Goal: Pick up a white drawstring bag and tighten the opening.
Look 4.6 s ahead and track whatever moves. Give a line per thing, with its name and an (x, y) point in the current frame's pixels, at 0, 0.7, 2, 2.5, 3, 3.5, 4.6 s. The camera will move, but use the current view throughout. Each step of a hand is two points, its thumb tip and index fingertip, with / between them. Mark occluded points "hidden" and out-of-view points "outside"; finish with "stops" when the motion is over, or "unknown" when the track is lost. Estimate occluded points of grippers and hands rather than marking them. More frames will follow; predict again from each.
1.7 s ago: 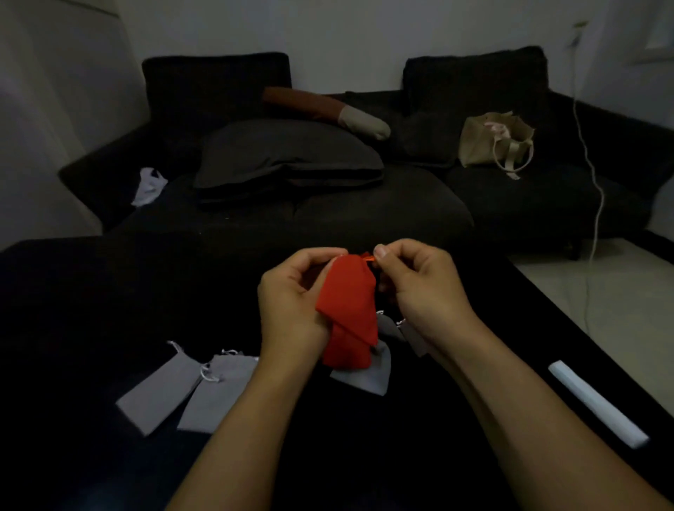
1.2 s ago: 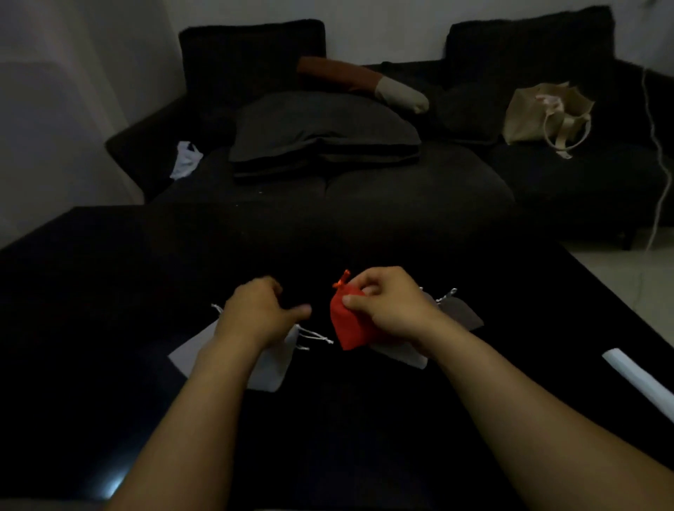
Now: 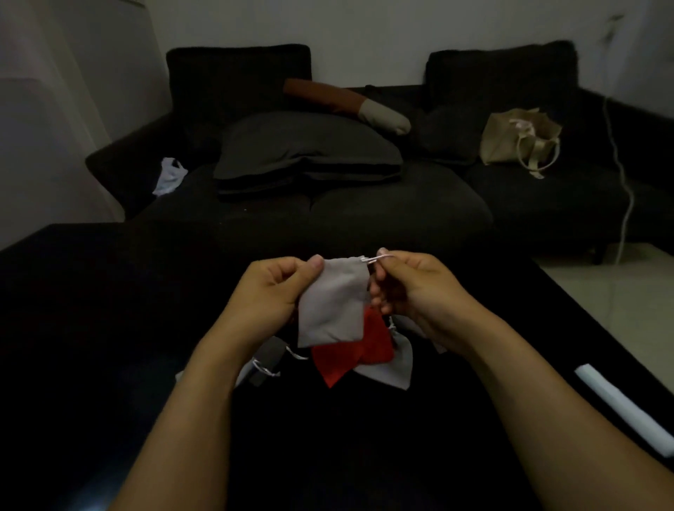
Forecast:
off-white drawstring bag: (334, 301) (380, 274) (379, 291) (379, 286) (400, 296) (398, 320) (388, 307)
left hand: (322, 257)/(325, 291) (322, 210)/(349, 240) (308, 217)/(322, 235) (349, 234)/(348, 213) (381, 248)/(396, 255) (397, 256)/(405, 275) (371, 274)/(373, 263)
right hand: (377, 252)/(374, 278) (434, 235)/(445, 261) (439, 218)/(442, 243) (414, 236)/(409, 215) (389, 245)/(377, 233) (394, 241)/(378, 242) (384, 287)/(385, 286)

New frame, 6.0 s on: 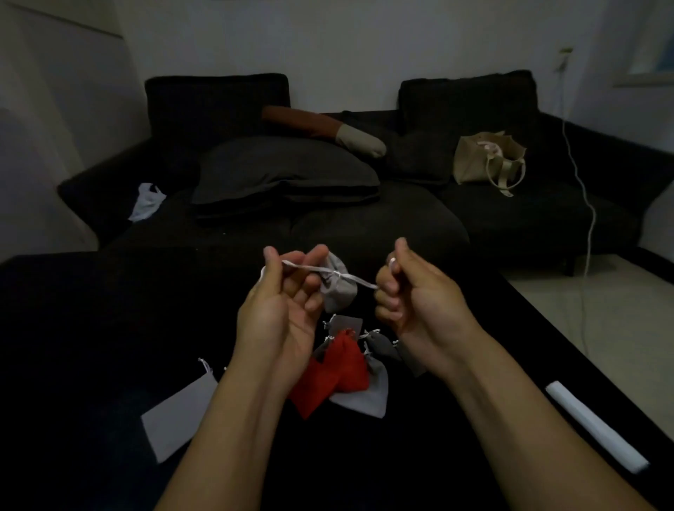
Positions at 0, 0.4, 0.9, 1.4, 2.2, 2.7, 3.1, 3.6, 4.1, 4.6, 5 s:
off-white drawstring bag: (337, 283) (347, 325) (362, 334) (338, 356) (326, 395) (331, 371) (351, 373) (400, 371) (379, 334) (365, 344) (369, 344)
left hand: (272, 246)/(296, 259) (293, 253)/(311, 278) (343, 319)/(344, 325) (340, 297)/(351, 306) (351, 339)/(355, 342) (340, 314)/(355, 305) (351, 323)/(354, 290) (365, 317)/(366, 283) (358, 294)/(360, 288) (355, 299)/(356, 282) (354, 298)/(359, 285)
right hand: (398, 240)/(397, 267) (341, 283)/(365, 314) (361, 304)/(371, 330) (354, 314)/(348, 326) (351, 340)/(342, 335) (362, 317)/(359, 306) (359, 325)/(349, 320) (366, 313)/(364, 310) (370, 295)/(355, 303) (365, 309)/(354, 308) (369, 299)/(351, 306)

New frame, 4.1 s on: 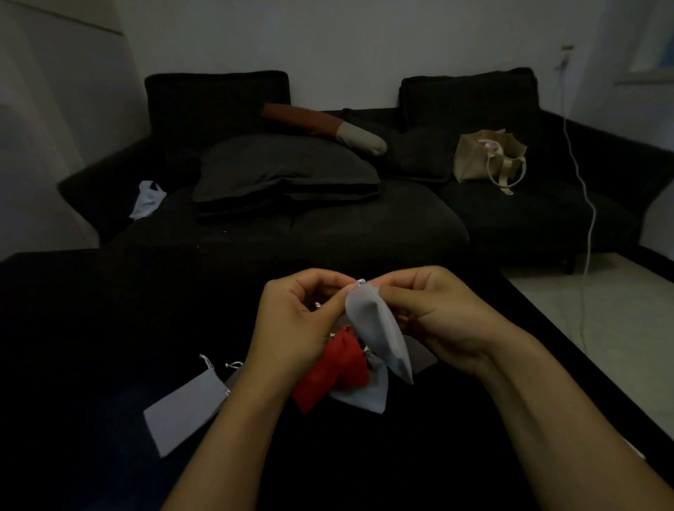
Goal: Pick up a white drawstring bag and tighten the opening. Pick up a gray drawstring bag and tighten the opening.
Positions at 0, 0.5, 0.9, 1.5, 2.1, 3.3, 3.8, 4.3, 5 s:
off-white drawstring bag: (378, 330) (365, 340) (368, 340) (376, 354) (377, 321) (347, 386) stops
small dark gray drawstring bag: (235, 379) (235, 379) (235, 379) (235, 379) (235, 379) (235, 379) (233, 381) (290, 348) (377, 328)
long gray drawstring bag: (184, 411) (184, 411) (184, 411) (184, 411) (184, 411) hidden (162, 434) (146, 430) (146, 430)
left hand: (358, 291)/(359, 284) (355, 295)/(356, 279) (354, 295)/(358, 282) (362, 310)/(374, 299) (347, 294)/(349, 299) (249, 427)/(230, 361) (227, 426)/(203, 381) (282, 284)/(298, 296) (337, 299)/(349, 317)
right hand: (370, 292)/(355, 300) (364, 305)/(354, 304) (368, 296)/(351, 303) (359, 295)/(369, 314) (365, 277)/(370, 297) (299, 335)/(307, 319) (269, 368)/(268, 371) (324, 318)/(315, 315) (396, 298)/(390, 297)

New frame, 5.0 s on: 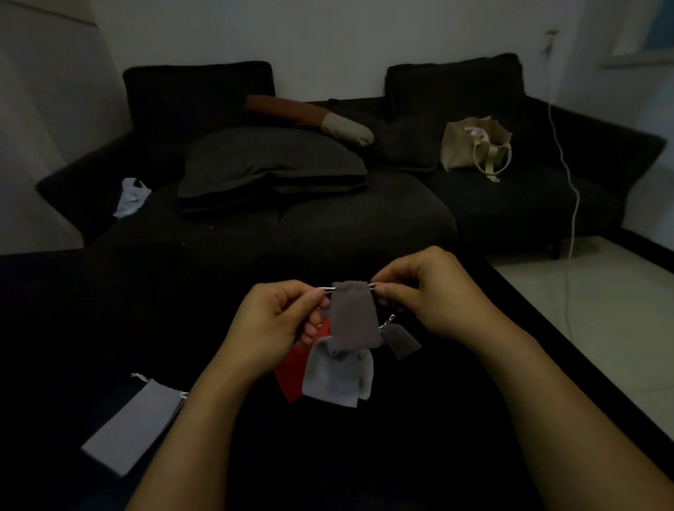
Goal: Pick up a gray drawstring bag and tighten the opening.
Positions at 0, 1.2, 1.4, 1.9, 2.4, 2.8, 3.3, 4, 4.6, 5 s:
small dark gray drawstring bag: (354, 316) (328, 311) (331, 326) (358, 341) (367, 326) (360, 338) (351, 354) (335, 333) (341, 320) (337, 331)
left hand: (317, 290)/(329, 307) (319, 263)/(313, 237) (319, 265)/(332, 257) (339, 277)/(349, 293) (339, 282)/(356, 295) (337, 295)/(338, 278) (342, 318)/(340, 298) (330, 285)/(329, 269) stops
right hand: (376, 287)/(369, 286) (343, 273)/(340, 255) (343, 271)/(335, 258) (345, 276)/(338, 268) (356, 278)/(351, 270) (342, 307)/(333, 299) (340, 320)/(341, 323) (337, 298)/(328, 298) (359, 283)/(346, 281) (341, 282)/(332, 296)

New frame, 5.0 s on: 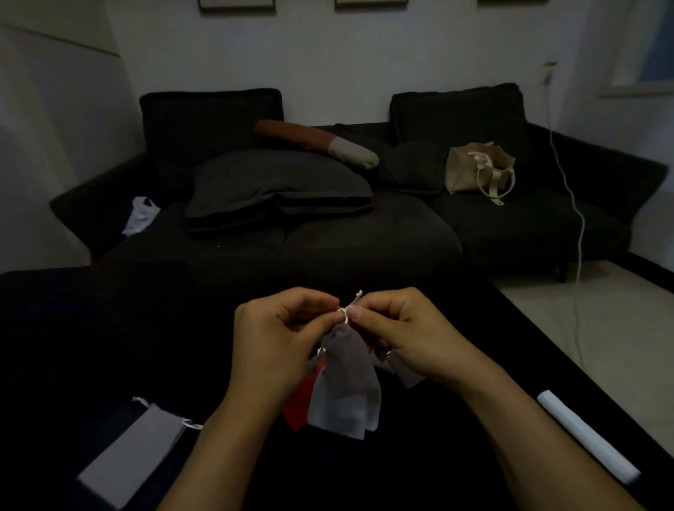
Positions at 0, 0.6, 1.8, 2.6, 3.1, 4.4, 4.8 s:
small dark gray drawstring bag: (347, 360) (353, 333) (344, 356) (330, 344) (349, 350) (316, 368) (317, 377)
left hand: (337, 315)/(340, 299) (323, 310)/(337, 313) (342, 300)/(353, 322) (329, 289)/(347, 306) (334, 309)/(352, 308) (327, 324)/(343, 324) (337, 332)/(349, 336)
right hand: (350, 309)/(340, 323) (376, 272)/(357, 297) (358, 286)/(353, 319) (344, 323)/(333, 323) (357, 311)/(351, 305) (340, 334)/(334, 313) (349, 341)/(351, 334)

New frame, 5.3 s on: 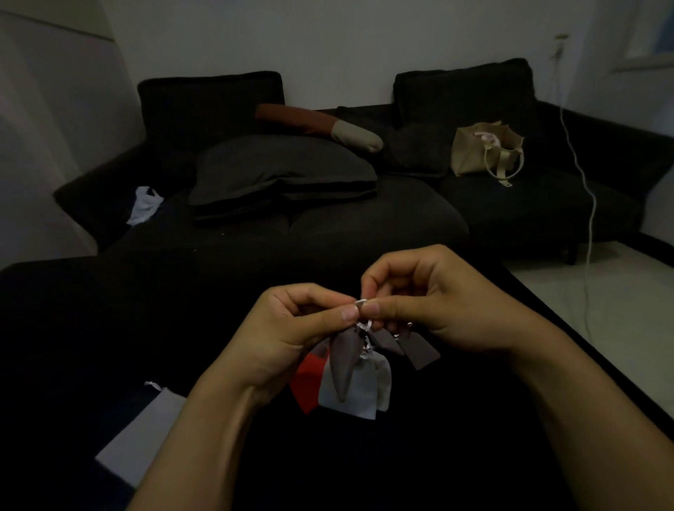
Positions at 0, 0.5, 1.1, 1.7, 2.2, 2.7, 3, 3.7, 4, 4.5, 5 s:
small dark gray drawstring bag: (343, 360) (347, 351) (362, 355) (368, 330) (361, 332) (368, 325) (357, 330) (354, 332) (350, 327) (359, 307) (374, 309)
left hand: (354, 317)/(362, 311) (353, 310)/(359, 306) (363, 324)/(359, 286) (364, 291)/(364, 269) (352, 287)/(352, 272) (351, 283)/(353, 270) (351, 285)/(354, 271) (361, 294)/(368, 276) (356, 283)/(367, 271) (321, 265)/(332, 261) (329, 276)/(334, 271)
right hand: (367, 310)/(362, 305) (364, 299)/(361, 294) (361, 308)/(359, 296) (373, 290)/(369, 286) (356, 291)/(351, 284) (364, 280)/(353, 284) (360, 274)/(346, 294) (358, 282)/(357, 294) (366, 280)/(353, 284) (364, 271)/(353, 279) (363, 278)/(356, 297)

